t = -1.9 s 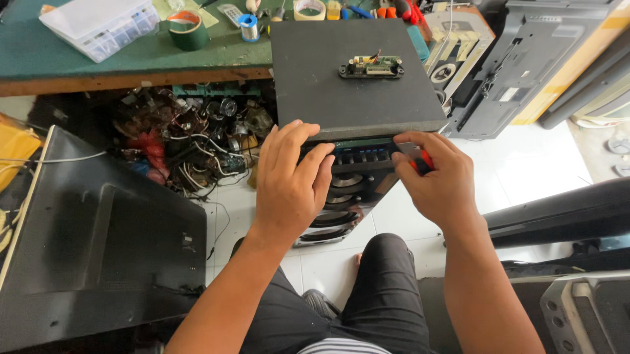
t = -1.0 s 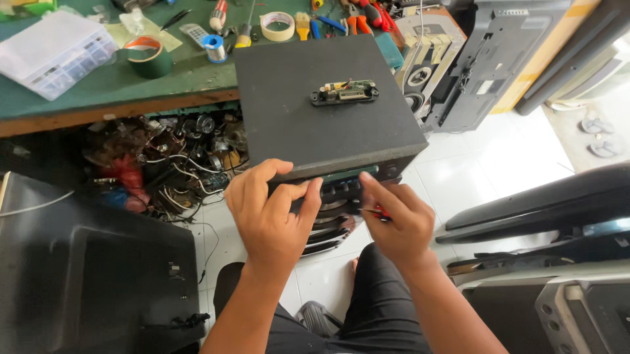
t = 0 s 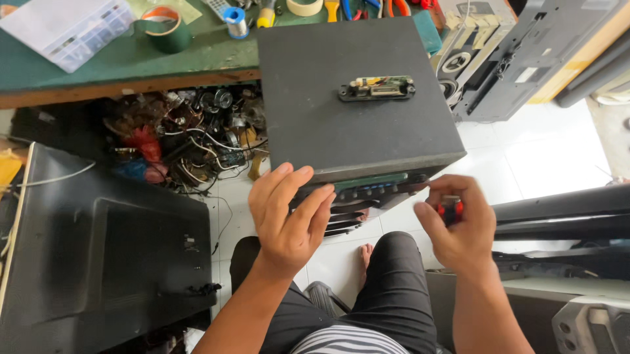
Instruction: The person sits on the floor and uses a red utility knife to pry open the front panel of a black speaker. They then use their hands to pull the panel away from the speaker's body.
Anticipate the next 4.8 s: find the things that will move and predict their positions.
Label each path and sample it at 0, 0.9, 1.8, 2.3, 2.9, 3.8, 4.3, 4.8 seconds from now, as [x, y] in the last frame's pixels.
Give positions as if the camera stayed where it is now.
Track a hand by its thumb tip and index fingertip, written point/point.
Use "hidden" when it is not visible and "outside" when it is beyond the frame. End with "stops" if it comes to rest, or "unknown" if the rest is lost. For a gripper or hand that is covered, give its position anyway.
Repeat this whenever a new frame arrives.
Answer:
red utility knife: [449, 208] [398, 198] [383, 194] [403, 194] [432, 192] [440, 194] [440, 202] [446, 197]
left hand: [329, 195]/[328, 189] [307, 199]/[313, 195] [320, 203]/[320, 203] [324, 202]/[324, 196] [328, 200]/[330, 192] [329, 198]/[330, 191] [397, 204]/[396, 202] [405, 190]/[412, 184]
right hand: [423, 203]/[434, 187] [369, 194]/[362, 197] [357, 193]/[350, 198] [375, 190]/[366, 192] [402, 190]/[393, 188] [435, 192]/[431, 185] [427, 199]/[435, 185] [434, 192]/[435, 181]

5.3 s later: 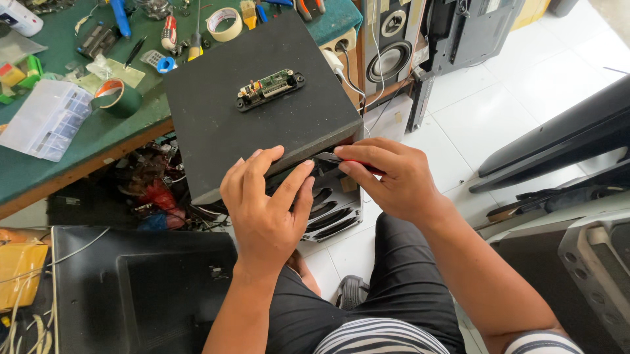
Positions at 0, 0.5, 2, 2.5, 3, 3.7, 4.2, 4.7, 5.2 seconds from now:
red utility knife: [354, 164] [339, 166] [381, 157] [417, 210] [397, 248] [357, 262] [370, 277] stops
left hand: [304, 174]/[309, 165] [300, 177]/[307, 166] [293, 161]/[286, 159] [292, 164]/[290, 163] [290, 162]/[291, 164] [284, 168]/[288, 166] [284, 164]/[287, 161] [287, 170]/[291, 158] [283, 171]/[291, 159]
right hand: [344, 163]/[339, 153] [333, 165]/[321, 155] [358, 158]/[354, 145] [401, 207]/[401, 195] [383, 248]/[382, 238] [350, 266]/[347, 254] [357, 263]/[355, 258] [353, 261]/[351, 257] [349, 259]/[348, 257]

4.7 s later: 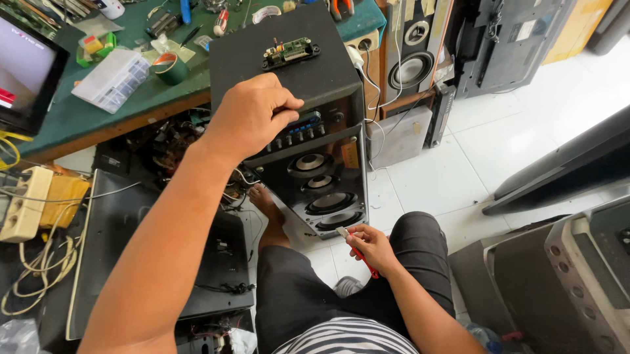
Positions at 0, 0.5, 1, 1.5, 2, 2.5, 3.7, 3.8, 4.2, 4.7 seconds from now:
red utility knife: [360, 255] [358, 253] [355, 254] [355, 253] [359, 252] [355, 251] [345, 251] [346, 254] [366, 173] [336, 132]
left hand: [294, 116]/[298, 106] [290, 117]/[298, 107] [283, 119]/[295, 109] [280, 121]/[293, 108] [251, 130]/[277, 116] [265, 125]/[276, 121] [278, 120]/[271, 120] [275, 120]/[273, 119] [283, 133]/[290, 119] [289, 128]/[293, 120]
right hand: [348, 237]/[347, 235] [344, 234]/[343, 234] [342, 234]/[341, 234] [341, 234]/[341, 234] [347, 232]/[347, 231] [342, 233]/[342, 233] [332, 249]/[332, 250] [334, 245]/[339, 257] [341, 163]/[342, 154] [320, 123]/[318, 114]

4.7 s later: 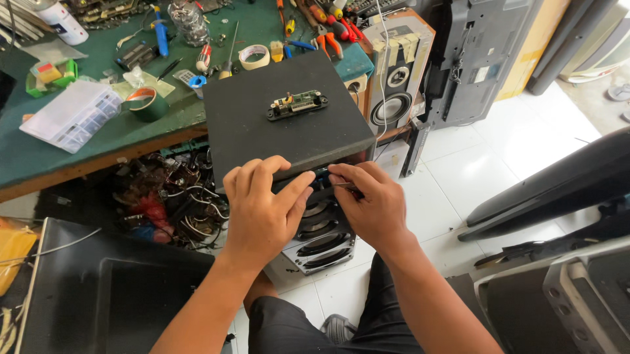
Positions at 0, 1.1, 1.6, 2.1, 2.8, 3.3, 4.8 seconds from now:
red utility knife: [351, 188] [331, 197] [314, 197] [319, 192] [328, 175] [289, 196] [311, 188]
left hand: [306, 187]/[309, 178] [281, 184]/[281, 183] [273, 183]/[272, 185] [262, 186]/[257, 189] [256, 191]/[252, 194] [254, 196]/[252, 197] [255, 199]/[252, 198]
right hand: [333, 178]/[332, 169] [319, 187]/[308, 182] [308, 190]/[304, 182] [305, 188]/[301, 181] [308, 173]/[305, 167] [278, 193]/[275, 189] [288, 196]/[276, 191]

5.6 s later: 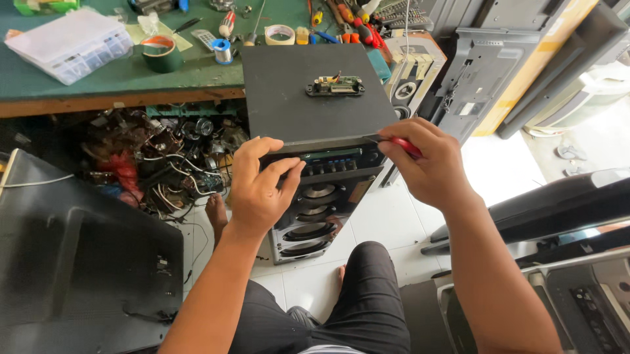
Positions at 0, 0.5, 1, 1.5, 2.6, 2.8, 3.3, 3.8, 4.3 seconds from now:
red utility knife: [403, 146] [338, 163] [374, 134] [351, 141] [350, 143] [349, 144] [345, 142] [342, 138] [344, 136]
left hand: [300, 159]/[295, 160] [313, 177]/[299, 155] [250, 198]/[252, 206] [288, 162]/[283, 139] [290, 156]/[281, 140] [289, 157]/[282, 142] [289, 156]/[283, 146] [286, 154]/[284, 146] [293, 153]/[282, 144]
right hand: [383, 139]/[380, 134] [324, 164]/[317, 162] [353, 134]/[348, 134] [316, 146]/[312, 147] [314, 148]/[315, 156] [314, 146]/[316, 150] [311, 143]/[309, 150] [308, 145]/[310, 151] [313, 144]/[311, 151]

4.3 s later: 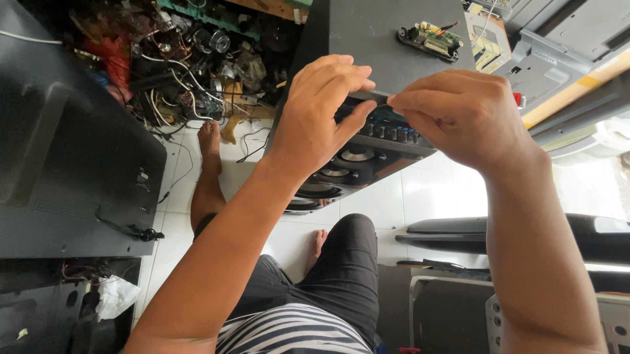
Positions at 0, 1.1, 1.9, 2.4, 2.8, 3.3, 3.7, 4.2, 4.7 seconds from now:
red utility knife: [447, 100] [454, 101] [455, 106] [458, 105] [461, 105] [458, 106] [459, 105] [455, 103] [449, 105]
right hand: [402, 97]/[398, 105] [401, 101]/[398, 106] [406, 102]/[403, 105] [408, 105]/[404, 110] [415, 103]/[409, 105] [414, 104]/[407, 104] [412, 108]/[406, 107] [407, 102]/[402, 104] [402, 104]/[397, 104]

